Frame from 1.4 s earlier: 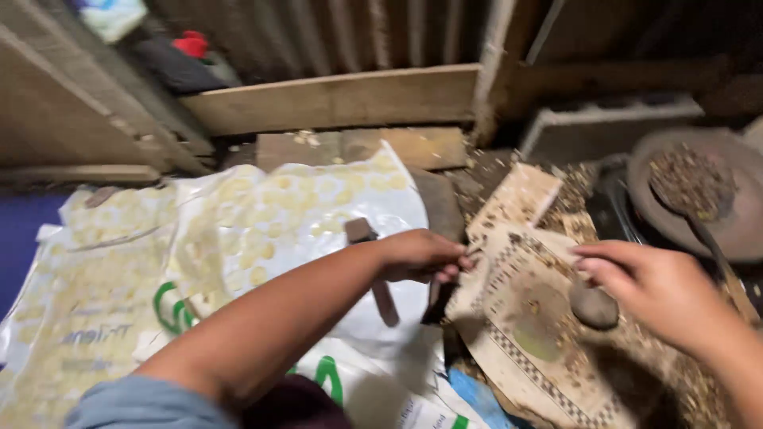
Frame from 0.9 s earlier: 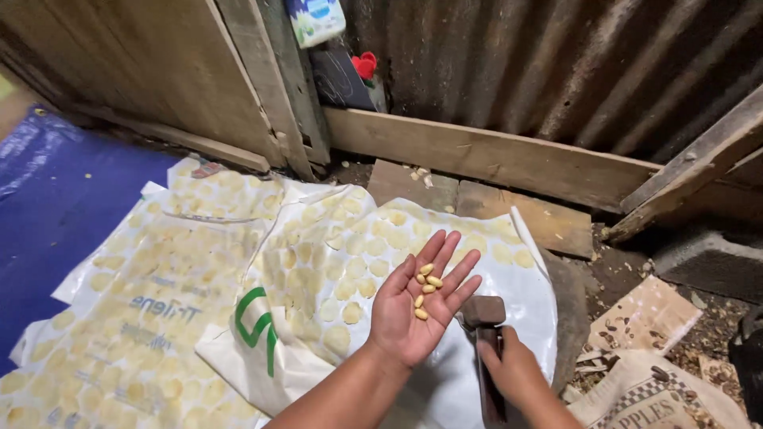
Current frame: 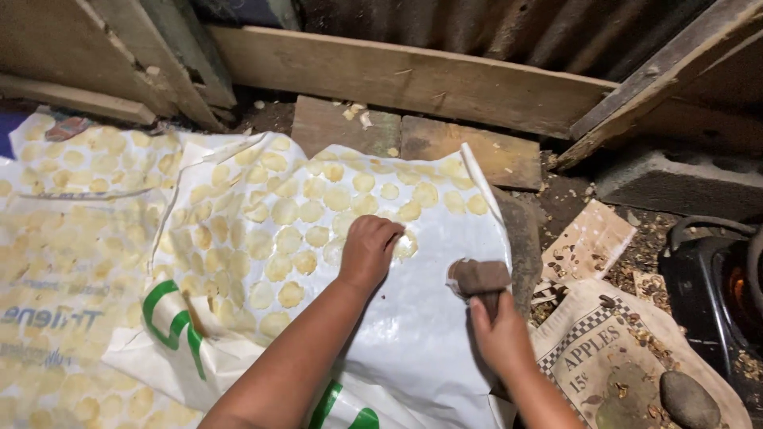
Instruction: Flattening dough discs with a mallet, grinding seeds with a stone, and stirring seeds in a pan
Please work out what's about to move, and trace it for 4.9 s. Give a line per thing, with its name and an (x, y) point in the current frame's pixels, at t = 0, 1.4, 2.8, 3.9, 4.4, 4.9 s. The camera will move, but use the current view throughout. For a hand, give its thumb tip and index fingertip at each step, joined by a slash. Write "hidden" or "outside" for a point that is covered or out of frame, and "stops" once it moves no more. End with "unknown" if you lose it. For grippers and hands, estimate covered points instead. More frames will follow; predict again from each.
wooden-handled mallet: (483, 288) (421, 252) (522, 214) (492, 215) (585, 166) (467, 201)
left hand: (397, 238)/(399, 229) (369, 228)/(367, 223) (446, 241)/(451, 231) (372, 224)/(370, 216) (434, 234)/(433, 227) (344, 244)/(345, 238)
right hand: (476, 303)/(488, 296) (422, 271)/(438, 270) (501, 236)/(515, 250) (480, 229)/(492, 239) (537, 198)/(531, 218) (458, 222)/(473, 236)

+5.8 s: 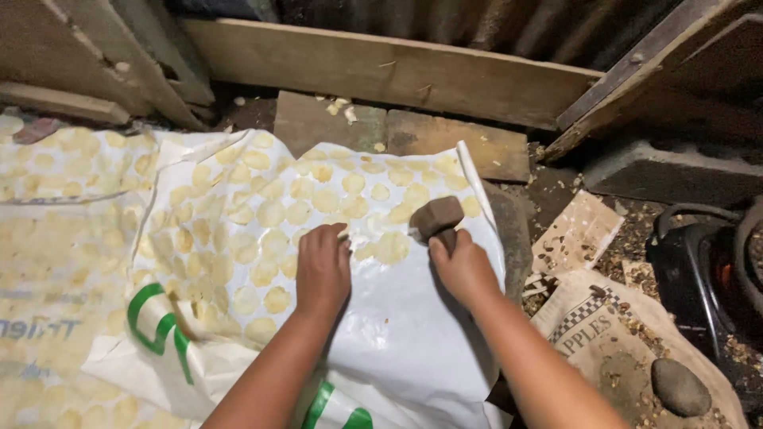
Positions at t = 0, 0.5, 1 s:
wooden-handled mallet: (440, 226) (437, 209) (466, 205)
left hand: (349, 242)/(346, 224) (338, 246)/(331, 241) (399, 234)/(398, 228)
right hand: (430, 243)/(452, 245) (423, 227)/(445, 231) (453, 224)/(469, 238)

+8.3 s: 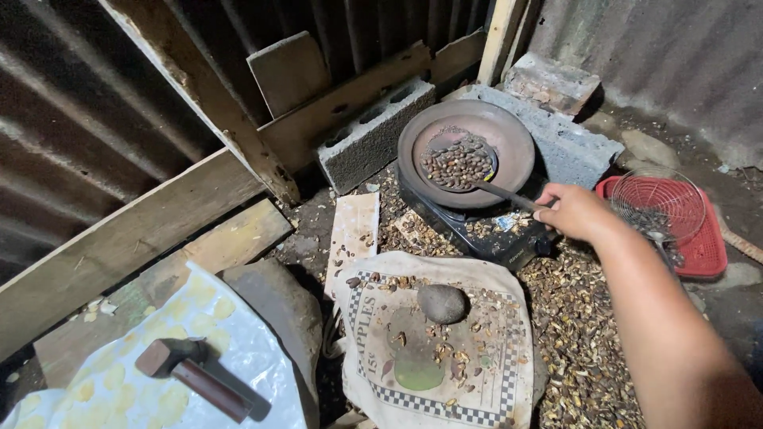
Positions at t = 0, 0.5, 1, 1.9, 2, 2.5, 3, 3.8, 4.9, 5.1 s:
round grey stone: (442, 303) (442, 303) (442, 303) (443, 296) (451, 305) (425, 322) (430, 325) (428, 322) (422, 316) (419, 322)
long ladle with wooden handle: (513, 198) (493, 211) stops
right hand: (537, 215)/(539, 211) (471, 157)/(493, 163) (466, 154)/(464, 155) (436, 306)/(435, 281) (443, 319)/(442, 287) (425, 337)/(423, 308) (432, 345)/(425, 317) (429, 335)/(430, 306) (424, 332)/(424, 305) (414, 344)/(409, 319)

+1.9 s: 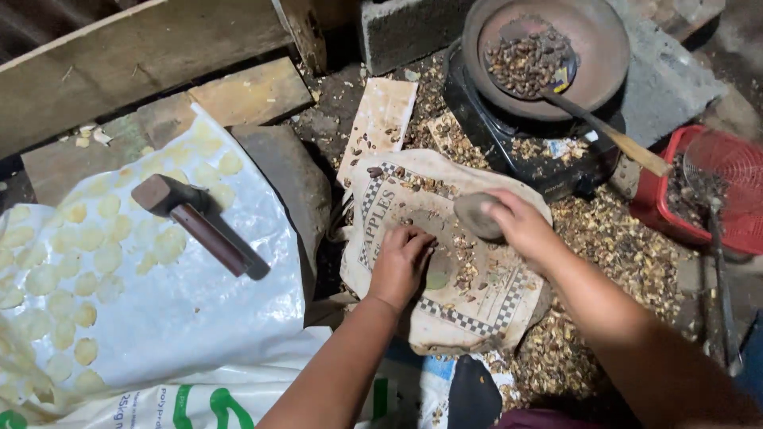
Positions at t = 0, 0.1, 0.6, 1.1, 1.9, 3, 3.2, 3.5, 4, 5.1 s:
round grey stone: (479, 214) (486, 226) (455, 235) (459, 239) (455, 237) (449, 230) (447, 235) (435, 233) (442, 233) (432, 228)
left hand: (432, 252)/(433, 244) (437, 251)/(435, 245) (420, 254)/(425, 239) (433, 246)/(427, 240) (415, 251)/(416, 240) (413, 252)/(417, 241) (414, 244)/(412, 237) (422, 250)/(410, 232) (413, 245)/(409, 238) (413, 250)/(405, 237)
right hand: (470, 223)/(473, 198) (475, 237)/(481, 206) (451, 250)/(455, 222) (457, 259)/(455, 231) (454, 250)/(461, 222) (449, 245)/(454, 220) (437, 254)/(437, 230) (437, 252)/(433, 222) (438, 257)/(429, 232) (434, 250)/(426, 218)

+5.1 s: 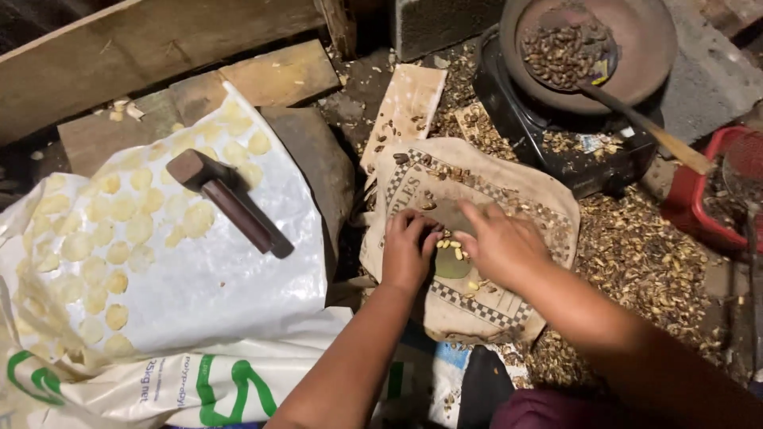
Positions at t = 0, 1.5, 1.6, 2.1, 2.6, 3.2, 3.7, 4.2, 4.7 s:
round grey stone: (463, 219) (442, 223) (447, 229) (498, 219) stops
handful of roasted seeds: (451, 244) (451, 244) (451, 244) (451, 244) (451, 244) (451, 244) (443, 253) (415, 248) (384, 243)
left hand: (440, 241)/(432, 226) (460, 278)/(413, 227) (458, 279)/(412, 227) (461, 282)/(412, 226) (414, 249)/(404, 225) (416, 228)/(420, 226) (446, 272)/(445, 263) (404, 243)/(420, 240) (392, 215)/(404, 222)
right hand: (463, 241)/(457, 209) (442, 236)/(443, 210) (437, 246)/(436, 217) (495, 246)/(489, 210) (491, 267)/(491, 263) (464, 250)/(466, 244) (475, 302)/(478, 294) (451, 253)/(443, 246) (462, 226)/(462, 219)

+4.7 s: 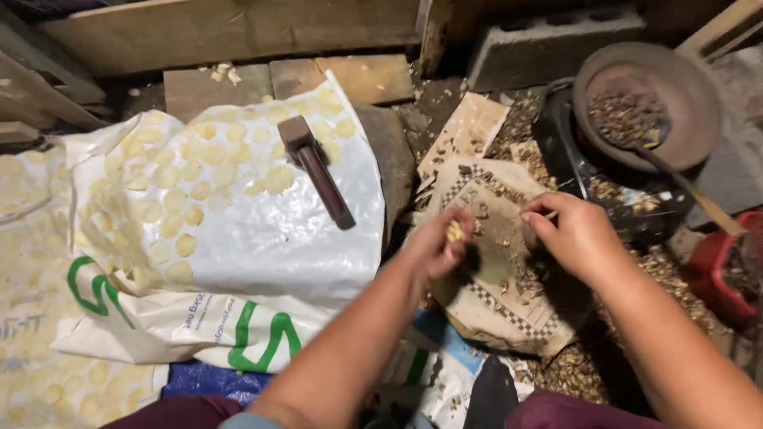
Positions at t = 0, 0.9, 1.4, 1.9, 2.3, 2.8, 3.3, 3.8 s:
wooden-handled mallet: (309, 158) (307, 133) (366, 55) (355, 108) (355, 87) (355, 134) (346, 122) (379, 93)
handful of roasted seeds: (454, 231) (300, 190) (226, 170) stops
left hand: (455, 214)/(464, 221) (264, 170)/(269, 162) (345, 157)/(341, 130) (260, 175)/(261, 165) (334, 153)/(336, 135) (262, 180)/(253, 166) (260, 175)/(262, 166) (336, 177)/(328, 148)
right hand: (529, 229)/(528, 224) (311, 154)/(334, 157) (362, 90)/(359, 130) (343, 131)/(375, 135) (359, 113)/(374, 120) (353, 156)/(379, 157) (344, 142)/(373, 144) (363, 136)/(380, 140)

